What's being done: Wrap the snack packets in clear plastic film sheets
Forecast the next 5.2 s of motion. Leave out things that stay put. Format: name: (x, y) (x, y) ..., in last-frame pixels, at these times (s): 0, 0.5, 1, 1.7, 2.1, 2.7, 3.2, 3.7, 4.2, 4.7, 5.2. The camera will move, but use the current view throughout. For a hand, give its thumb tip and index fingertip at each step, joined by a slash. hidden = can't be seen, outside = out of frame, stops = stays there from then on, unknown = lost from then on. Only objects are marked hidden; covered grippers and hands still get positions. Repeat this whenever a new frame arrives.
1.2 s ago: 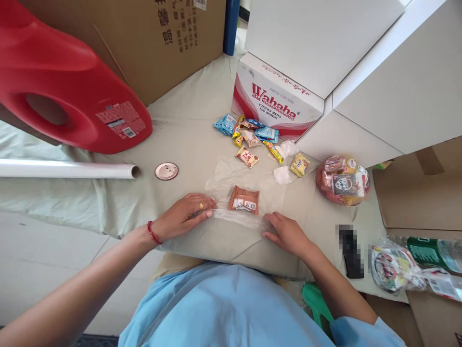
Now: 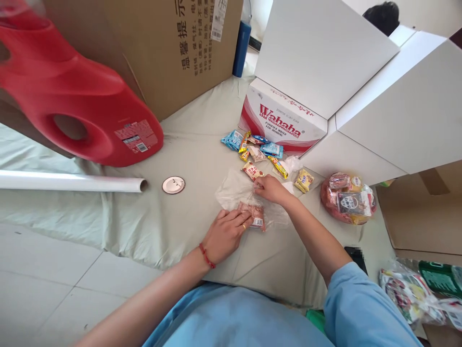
brown snack packet: (253, 216) (246, 214) (242, 215) (253, 216) (242, 214) (288, 208) (304, 203) stops
clear plastic film sheet: (250, 200) (246, 212) (250, 214) (261, 218) (243, 213) (289, 208) (304, 203) stops
clear plastic film sheet: (292, 164) (292, 164) (292, 164) (292, 164) (292, 164) (292, 164) (292, 164) (292, 164) (297, 156) (258, 198) (255, 198)
left hand: (242, 226)/(256, 220) (228, 215)/(236, 213) (230, 211)/(229, 200) (257, 232)/(261, 223) (252, 240)/(256, 228) (209, 238)/(217, 231) (207, 240)/(216, 233) (204, 241)/(217, 234) (203, 240)/(215, 235) (259, 210)/(252, 190) (254, 195)/(243, 203)
right hand: (254, 192)/(254, 187) (258, 226)/(240, 224) (255, 233)/(239, 220) (276, 224)/(276, 218) (247, 207)/(245, 208) (294, 204)/(290, 200) (313, 201)/(311, 197) (297, 169)/(294, 166) (308, 158)/(304, 157) (260, 204)/(260, 204) (262, 206)/(267, 196)

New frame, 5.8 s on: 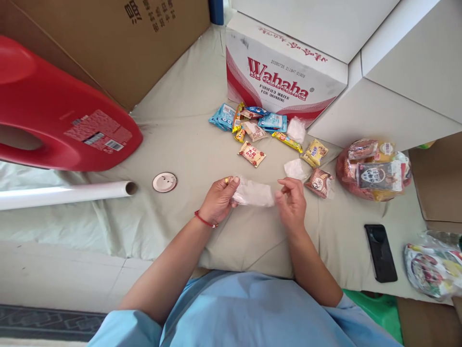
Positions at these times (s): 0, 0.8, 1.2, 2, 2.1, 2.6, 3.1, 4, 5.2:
clear plastic film sheet: (254, 194) (259, 190) (261, 185) (260, 178) (257, 177) (256, 198) (242, 200) (242, 225) (245, 227)
left hand: (242, 177)/(236, 191) (258, 198)/(254, 192) (250, 188)/(244, 197) (243, 191)/(235, 190) (235, 189)/(226, 184) (248, 190)/(241, 186) (216, 167)/(221, 182) (201, 204)/(196, 209) (242, 233)/(244, 213)
right hand: (273, 191)/(275, 182) (266, 196)/(265, 196) (263, 201)/(259, 200) (276, 189)/(275, 189) (280, 187)/(280, 186) (285, 200)/(287, 201) (284, 224)/(289, 228) (284, 195)/(284, 204) (248, 193)/(237, 186)

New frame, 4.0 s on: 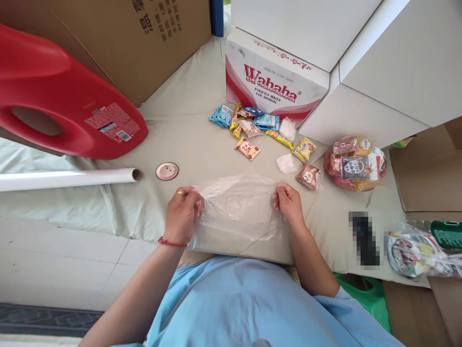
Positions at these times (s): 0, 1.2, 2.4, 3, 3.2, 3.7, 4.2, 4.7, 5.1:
pale pink snack packet: (249, 128) (249, 128) (249, 128) (262, 156) (248, 198) (247, 202) stops
cream and red snack packet: hidden hidden hidden hidden hidden hidden (266, 151) (252, 198) (252, 198)
left hand: (200, 188)/(195, 193) (237, 219)/(239, 201) (234, 189)/(236, 172) stops
right hand: (275, 183)/(275, 193) (243, 182)/(234, 176) (268, 157)/(265, 153) (267, 160)/(264, 153) (265, 213)/(252, 199) (255, 124)/(254, 112) (266, 145)/(265, 146) (253, 208)/(252, 197) (253, 210)/(255, 199)

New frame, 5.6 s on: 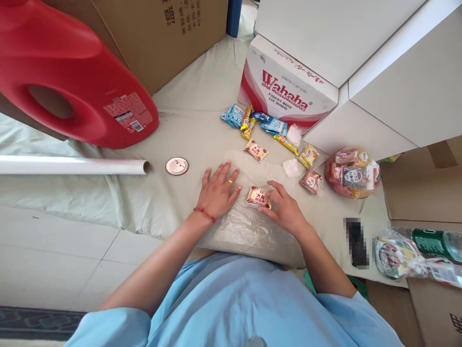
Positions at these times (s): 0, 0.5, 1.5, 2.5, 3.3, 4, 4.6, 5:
clear plastic film sheet: (253, 207) (253, 207) (258, 186) (256, 182) (251, 190) (257, 196) (261, 195) (273, 201)
cream and red snack packet: (259, 197) (260, 197) (260, 197) (261, 195) (249, 192) (249, 195) (255, 192) (264, 195)
left hand: (239, 186)/(239, 170) (220, 198)/(232, 189) (217, 174)/(214, 176) (250, 201)/(261, 196) (232, 193)/(242, 189) (237, 192)/(231, 196) (244, 196)/(249, 194) (257, 200)/(264, 202)
right hand: (262, 207)/(265, 199) (272, 239)/(266, 235) (293, 187)/(289, 188) (260, 169)/(260, 164) (260, 207)/(244, 199) (255, 209)/(243, 204) (261, 210)/(254, 198) (286, 203)/(289, 193)

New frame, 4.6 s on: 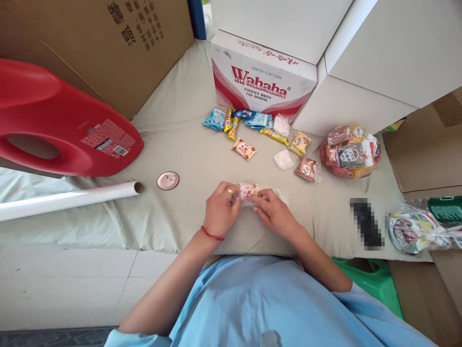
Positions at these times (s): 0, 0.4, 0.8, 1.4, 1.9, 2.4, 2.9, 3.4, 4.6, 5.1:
clear plastic film sheet: (253, 194) (268, 197) (268, 192) (250, 191) (295, 186) (317, 186) (321, 186) stops
clear plastic film sheet: (284, 160) (284, 160) (284, 160) (284, 160) (284, 160) (284, 160) (282, 157) (268, 177) (265, 183) (267, 187)
pale pink snack packet: hidden hidden hidden hidden (295, 187) (317, 186) (321, 186) stops
cream and red snack packet: (248, 192) (259, 193) (260, 191) (250, 191) (295, 184) hidden hidden hidden hidden hidden
red bowl of wrapped snacks: (350, 151) (350, 151) (350, 151) (350, 151) (350, 151) (350, 151) (350, 151) (350, 151) (349, 153) (385, 164)
left hand: (236, 198)/(241, 195) (252, 199)/(259, 199) (265, 209)/(269, 199) (248, 228)/(258, 222) (240, 225)/(248, 221) (241, 224)/(248, 220) (240, 223)/(248, 221) (270, 184)/(264, 180) (255, 172)/(249, 174) (257, 174)/(251, 176)
right hand: (256, 208)/(247, 198) (282, 197)/(284, 186) (277, 191)/(282, 194) (242, 200)/(247, 187) (304, 184)/(302, 177) (331, 179)/(327, 175) (281, 165)/(278, 162) (273, 179)/(271, 181) (336, 176)/(340, 179) (368, 178)/(368, 182)

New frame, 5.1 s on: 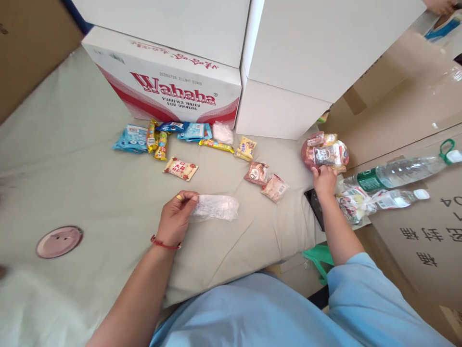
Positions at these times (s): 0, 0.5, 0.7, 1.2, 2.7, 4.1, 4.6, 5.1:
clear plastic film sheet: (215, 207) (215, 206) (216, 206) (216, 205) (208, 194) (205, 189) (220, 191) (216, 194)
red bowl of wrapped snacks: (325, 153) (325, 136) (324, 134) (322, 126) (307, 134) stops
left hand: (199, 197)/(195, 199) (198, 196)/(195, 199) (199, 195)/(195, 199) (198, 195)/(196, 197) (203, 197)/(204, 201) (184, 198)/(179, 203) (206, 204)/(200, 194) (188, 194)/(189, 197)
right hand: (314, 168)/(316, 172) (313, 149)/(317, 150) (313, 147)/(317, 148) (311, 139)/(313, 138) (212, 203)/(217, 204) (236, 183)/(235, 188) (229, 187)/(234, 188) (223, 194)/(228, 185)

